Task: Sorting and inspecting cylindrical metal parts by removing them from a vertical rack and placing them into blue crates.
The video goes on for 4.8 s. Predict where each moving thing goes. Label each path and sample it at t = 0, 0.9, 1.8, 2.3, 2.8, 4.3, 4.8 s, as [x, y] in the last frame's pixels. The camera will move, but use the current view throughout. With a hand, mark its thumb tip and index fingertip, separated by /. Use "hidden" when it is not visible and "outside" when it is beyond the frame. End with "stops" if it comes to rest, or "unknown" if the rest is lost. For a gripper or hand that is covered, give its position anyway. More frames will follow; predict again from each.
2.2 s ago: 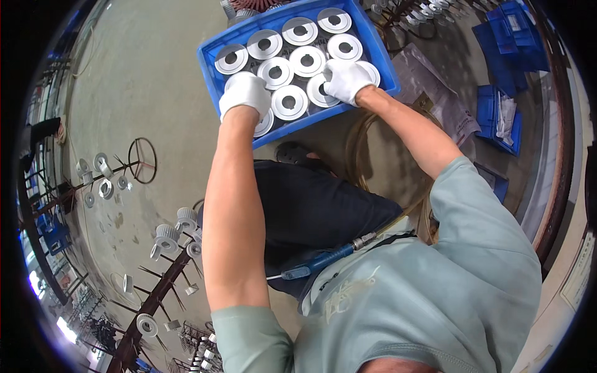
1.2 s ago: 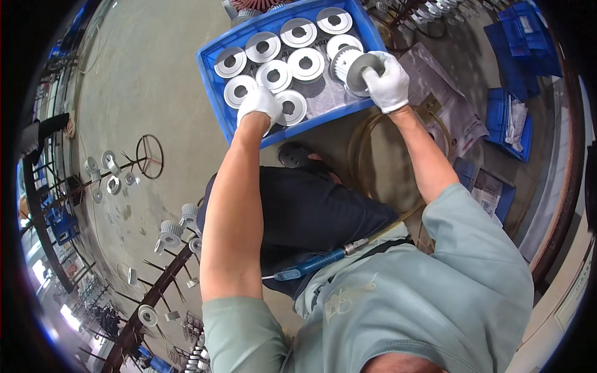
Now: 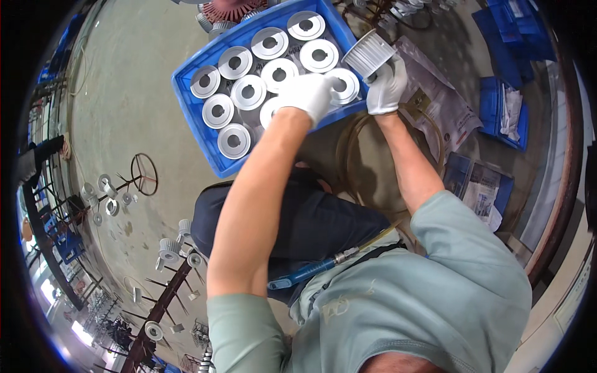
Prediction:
silver toothed pulley: [368, 55] [354, 57] [358, 57] [349, 57] [366, 117] [192, 160] [191, 159]
silver toothed pulley: [341, 86] [320, 93] stops
silver toothed pulley: [234, 141] [234, 141] [241, 139] [244, 134] stops
left hand: [325, 92]/[323, 90] [304, 106]/[310, 101] [236, 132]/[235, 128] [240, 129]/[242, 122] [222, 130]/[218, 114] [169, 181]/[178, 154] [166, 179]/[175, 153]
right hand: [371, 63]/[372, 53] [366, 62]/[370, 51] [371, 63]/[374, 49] [367, 64]/[369, 50] [373, 112]/[363, 102] [295, 78]/[297, 73] [345, 81]/[340, 71]

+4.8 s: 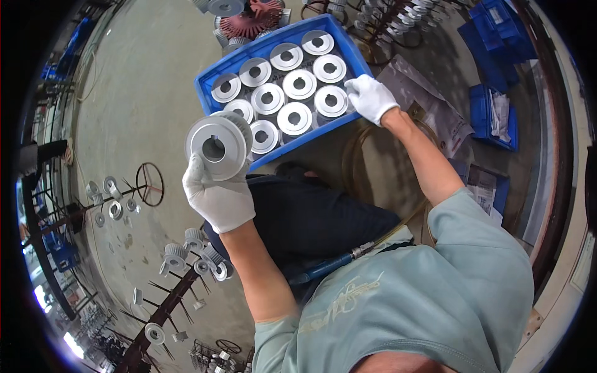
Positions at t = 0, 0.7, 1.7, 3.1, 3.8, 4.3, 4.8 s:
silver toothed pulley: [219, 145] [181, 171] [183, 230] [284, 274] [305, 262] [277, 282] [280, 276]
newspaper sheet: [425, 104] [424, 108] [438, 107] [229, 190] [222, 217] [280, 30] [285, 65]
left hand: [193, 159]/[202, 138] [166, 185]/[176, 147] [163, 233]/[171, 181] [262, 256]/[278, 238] [285, 240]/[296, 242] [246, 273]/[267, 259] [247, 269]/[269, 254]
right hand: [352, 92]/[347, 84] [409, 113]/[413, 111] [418, 91]/[422, 97] [346, 186]/[317, 160] [251, 248]/[242, 227] outside [309, 90]/[299, 82]

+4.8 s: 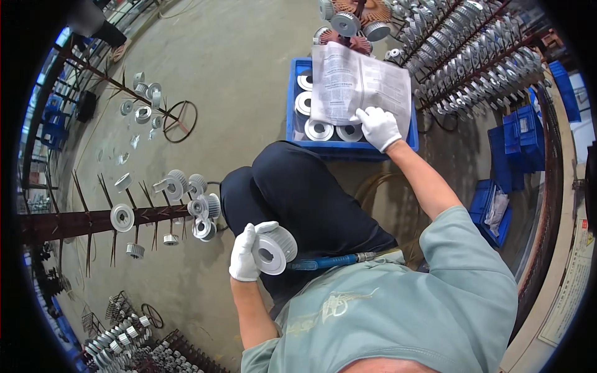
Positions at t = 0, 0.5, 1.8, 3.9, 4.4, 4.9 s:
silver toothed pulley: [274, 249] [274, 248] [280, 233] hidden [242, 217] [306, 201]
newspaper sheet: [361, 89] [352, 95] [344, 102] [350, 108] stops
yellow paper tag: hidden hidden hidden [361, 79] [352, 101] [352, 101]
left hand: [248, 225]/[272, 225] [248, 222]/[273, 223] [250, 216]/[277, 208] unknown
right hand: [367, 116]/[363, 106] [340, 110]/[334, 101] [339, 110]/[345, 92] [373, 88]/[377, 77] [333, 177]/[326, 157] [316, 211]/[318, 171]

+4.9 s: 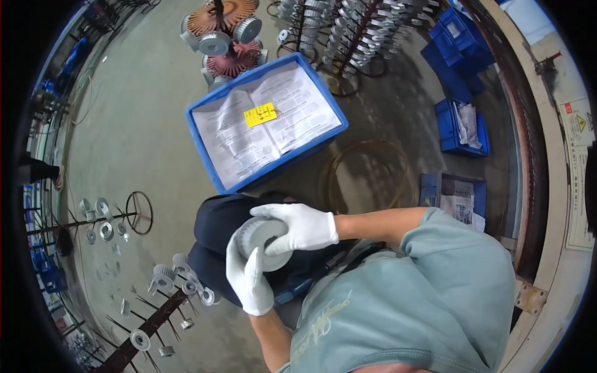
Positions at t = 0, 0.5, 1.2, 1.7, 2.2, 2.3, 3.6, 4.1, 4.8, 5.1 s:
silver toothed pulley: [262, 243] [294, 138] [297, 111] [300, 107] stops
blue pneumatic file tool: [300, 288] [300, 288] [300, 288] [291, 288] [287, 240] [294, 212] hidden hidden hidden hidden
left hand: [261, 251]/[245, 226] [243, 272]/[246, 254] [221, 307]/[220, 296] [235, 315]/[231, 308] [202, 331]/[195, 324] [195, 335]/[187, 328] [194, 322]/[191, 313] [193, 315]/[190, 305] [214, 276]/[210, 269] [215, 277]/[210, 272]
right hand: [272, 252]/[257, 211] [301, 135]/[299, 127] [299, 121]/[297, 108] [294, 292]/[274, 285] [297, 246]/[272, 231] [304, 223]/[282, 206] [296, 164]/[291, 153] [289, 156]/[285, 143] [212, 133]/[208, 111] [210, 134]/[207, 116]

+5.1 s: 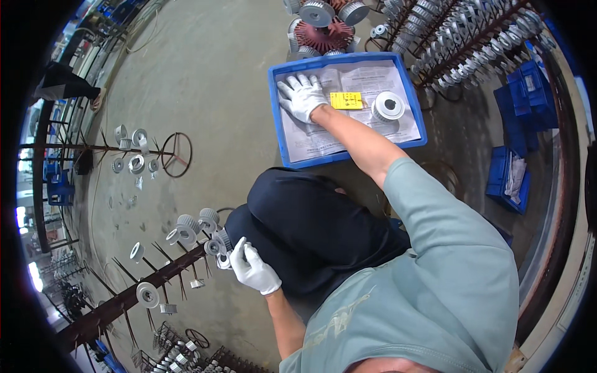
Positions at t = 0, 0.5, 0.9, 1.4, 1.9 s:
left hand: [248, 247]/[244, 240] [246, 241]/[244, 233] [247, 244]/[245, 235] [235, 269]/[230, 261] [214, 311]/[207, 304]
right hand: [283, 102]/[285, 83] [305, 117]/[305, 96] [361, 162]/[362, 146] [366, 199]/[362, 191] [398, 201]/[402, 196]

